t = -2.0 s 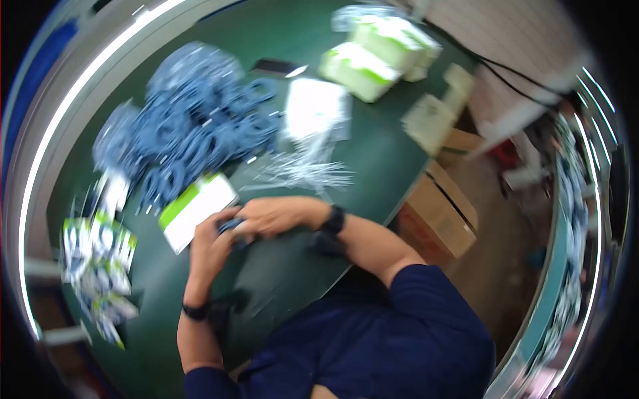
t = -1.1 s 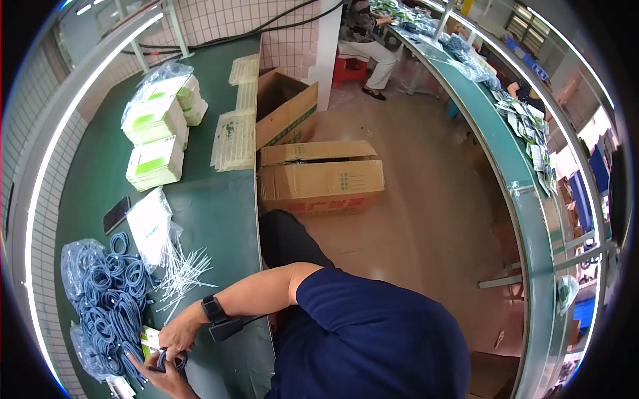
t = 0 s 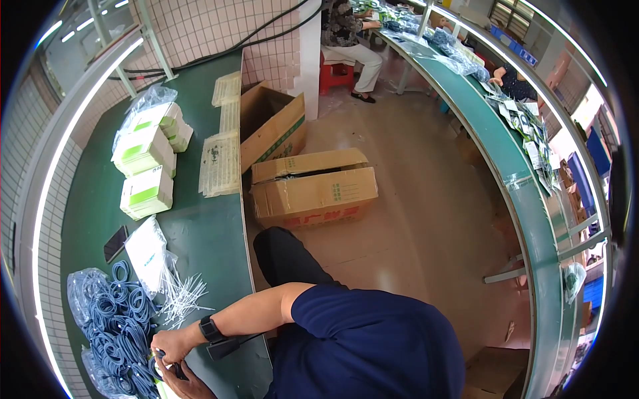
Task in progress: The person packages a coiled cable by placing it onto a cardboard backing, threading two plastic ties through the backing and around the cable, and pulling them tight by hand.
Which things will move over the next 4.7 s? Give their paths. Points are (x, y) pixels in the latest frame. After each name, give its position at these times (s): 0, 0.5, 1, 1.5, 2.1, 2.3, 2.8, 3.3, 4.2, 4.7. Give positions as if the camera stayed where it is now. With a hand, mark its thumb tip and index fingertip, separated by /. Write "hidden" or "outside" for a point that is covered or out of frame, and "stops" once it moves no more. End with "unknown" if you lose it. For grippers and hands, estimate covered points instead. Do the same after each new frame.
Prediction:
coiled blue cable: (170, 365) (163, 373) (156, 382) (171, 380) (174, 381) (174, 384) (170, 388) (167, 383) (151, 365) (146, 371)
green and white backing card: (166, 376) (166, 376) (166, 376) (166, 376) (166, 376) (166, 376) (166, 376) (166, 376) (163, 374) (193, 382)
left hand: (181, 359)/(158, 355) (176, 367)/(162, 362) (166, 390)/(162, 386) (179, 387)/(176, 385) (185, 388)/(181, 386) (191, 393)/(183, 391) (192, 398)/(184, 396) (172, 391)/(167, 388) (174, 383)/(151, 376) (191, 394)/(185, 392)
right hand: (159, 361)/(164, 359) (162, 366)/(169, 363) (153, 362)/(136, 354) (185, 383)/(173, 380) (187, 388)/(180, 381) (186, 387)/(179, 383) (186, 390)/(179, 391) (180, 384)/(170, 390) (164, 366)/(156, 370) (159, 372)/(151, 374)

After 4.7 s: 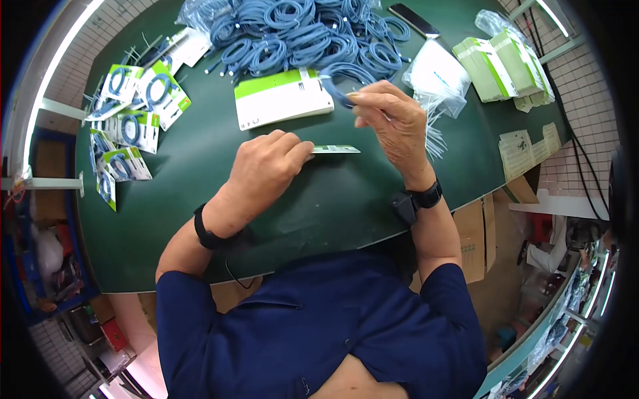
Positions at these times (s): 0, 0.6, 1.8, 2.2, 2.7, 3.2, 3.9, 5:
coiled blue cable: (347, 85) (329, 108) (332, 116) (318, 120) (314, 133) (312, 134) (297, 118) (297, 124)
green and white backing card: (318, 150) (319, 154) (321, 127) (310, 132) (311, 147) (310, 148) (300, 126) (304, 126)
left hand: (302, 153)/(305, 144) (322, 168)/(320, 159) (322, 150)/(331, 133) (317, 133)/(319, 131) (309, 133)/(312, 129) (305, 132)/(310, 129) (291, 120)/(291, 114) (290, 126)/(284, 116)
right hand: (354, 110)/(349, 96) (325, 132)/(321, 118) (336, 147)/(328, 134) (321, 157)/(319, 142) (319, 167)/(317, 149) (316, 165)/(313, 149) (349, 127)/(350, 116) (380, 96)/(382, 92)

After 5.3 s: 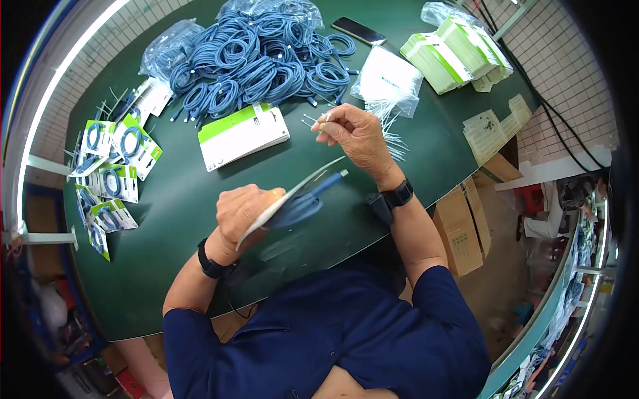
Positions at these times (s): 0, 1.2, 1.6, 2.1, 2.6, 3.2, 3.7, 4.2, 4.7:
coiled blue cable: (295, 209) (366, 265) (365, 265) (364, 265) (365, 267) (364, 268) (366, 268) (364, 267) (350, 238)
green and white backing card: (288, 197) (317, 254) (316, 254) (315, 254) (315, 256) (314, 257) (315, 258) (314, 257) (307, 238)
white plastic zip tie: (326, 119) (325, 201) (322, 198) (325, 200) (331, 208) (333, 219) (334, 221) (333, 220) (313, 185)
left hand: (280, 202)/(277, 188) (302, 252)/(314, 240) unknown
right hand: (324, 124)/(322, 123) (312, 214)/(313, 203) (312, 210)/(313, 198) (313, 212)/(313, 201) (317, 220)/(323, 208) (320, 231)/(328, 221) (321, 233)/(330, 223) (318, 232)/(324, 224) (309, 204)/(306, 196)

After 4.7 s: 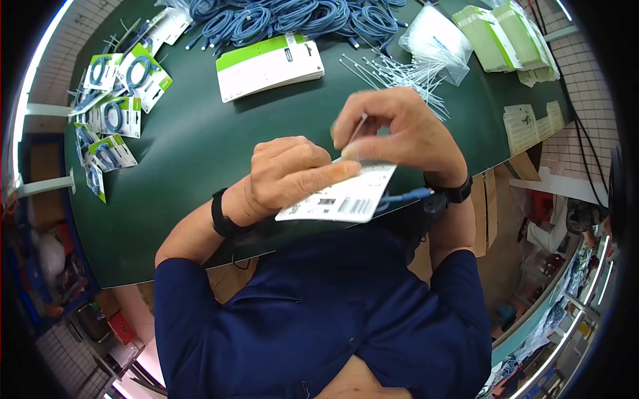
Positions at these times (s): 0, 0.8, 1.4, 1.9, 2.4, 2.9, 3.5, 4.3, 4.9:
coiled blue cable: (389, 201) (281, 38) (292, 45) (295, 49) (300, 51) (304, 54) (317, 54) (317, 43) (306, 38)
green and white backing card: (337, 193) (295, 42) (298, 47) (302, 51) (306, 51) (310, 53) (317, 56) (316, 45) (307, 38)
white plastic zip tie: (356, 131) hidden hidden hidden (300, 94) (307, 101) (307, 101) (312, 105) (303, 110)
left hand: (335, 184)/(344, 168) (277, 43)/(264, 37) (282, 46)/(276, 41) (289, 51)/(283, 45) (295, 54)/(287, 48) (299, 58)/(289, 49) (302, 63)/(294, 50) (300, 55)/(295, 42) (295, 49)/(285, 33)
right hand: (348, 152)/(346, 142) (309, 92)/(302, 80) (313, 88)/(314, 79) (310, 94)/(308, 86) (305, 101)/(308, 97) (312, 92)/(310, 87) (316, 94)/(311, 88) (314, 93)/(312, 90) (303, 117)/(301, 114)

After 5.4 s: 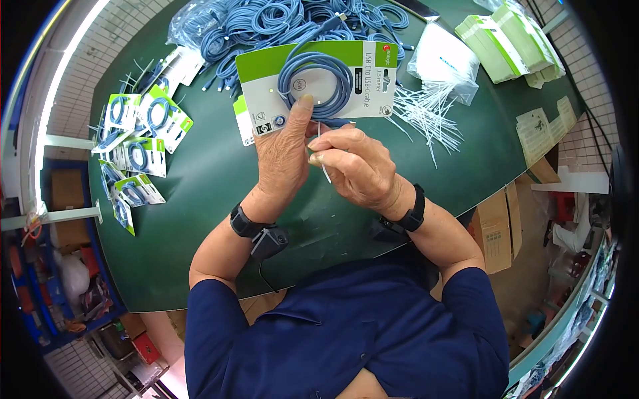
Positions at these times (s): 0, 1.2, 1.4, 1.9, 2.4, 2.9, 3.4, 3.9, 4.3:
coiled blue cable: (316, 86) (339, 100) (339, 100) (335, 96) (335, 96) (342, 100) (301, 93) (282, 87) (284, 105)
green and white backing card: (318, 85) (338, 98) (338, 98) (334, 93) (333, 94) (339, 98) (304, 92) (296, 85) (299, 102)
white plastic zip tie: (319, 155) (342, 106) (339, 120) (335, 135) (335, 139) hidden hidden hidden hidden
left hand: (308, 99)/(297, 82) (328, 110)/(327, 100) (327, 111)/(326, 103) (322, 108)/(318, 99) (323, 112)/(323, 105) (331, 118)/(331, 112) (302, 123)/(311, 105) (276, 94)/(275, 83) (287, 110)/(284, 105)
right hand: (317, 155)/(321, 154) (351, 115)/(339, 106) (348, 124)/(335, 114) (347, 140)/(338, 139) (347, 132)/(342, 130) (345, 126)/(338, 124) (345, 143)/(357, 139) (446, 80)/(447, 80) (382, 140)/(350, 108)

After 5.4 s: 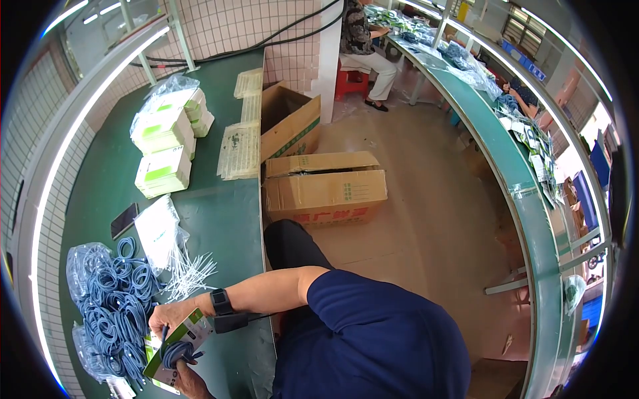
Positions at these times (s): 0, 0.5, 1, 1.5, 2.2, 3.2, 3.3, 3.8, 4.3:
coiled blue cable: (178, 354) (181, 362) (183, 368) (149, 352) (156, 354) (182, 369) stops
green and white backing card: (178, 349) (186, 360) (182, 358) (153, 350) (158, 352) (186, 367) (186, 366) (175, 369) (175, 367)
white plastic zip tie: hidden (161, 350) hidden hidden hidden (166, 361) (170, 362) stops
left hand: (176, 358)/(176, 352) (185, 362)/(185, 363) (176, 364)/(171, 359) (158, 363)/(159, 357) (167, 359)/(161, 355) (190, 372)/(171, 365) (189, 373)/(170, 367) (186, 377)/(177, 378) (186, 376)/(178, 377)
right hand: (167, 345)/(168, 340) (169, 354)/(173, 350) (160, 341)/(165, 338) (148, 328)/(146, 326) (158, 337)/(155, 330) (179, 365)/(169, 362) (179, 362)/(171, 362) stops

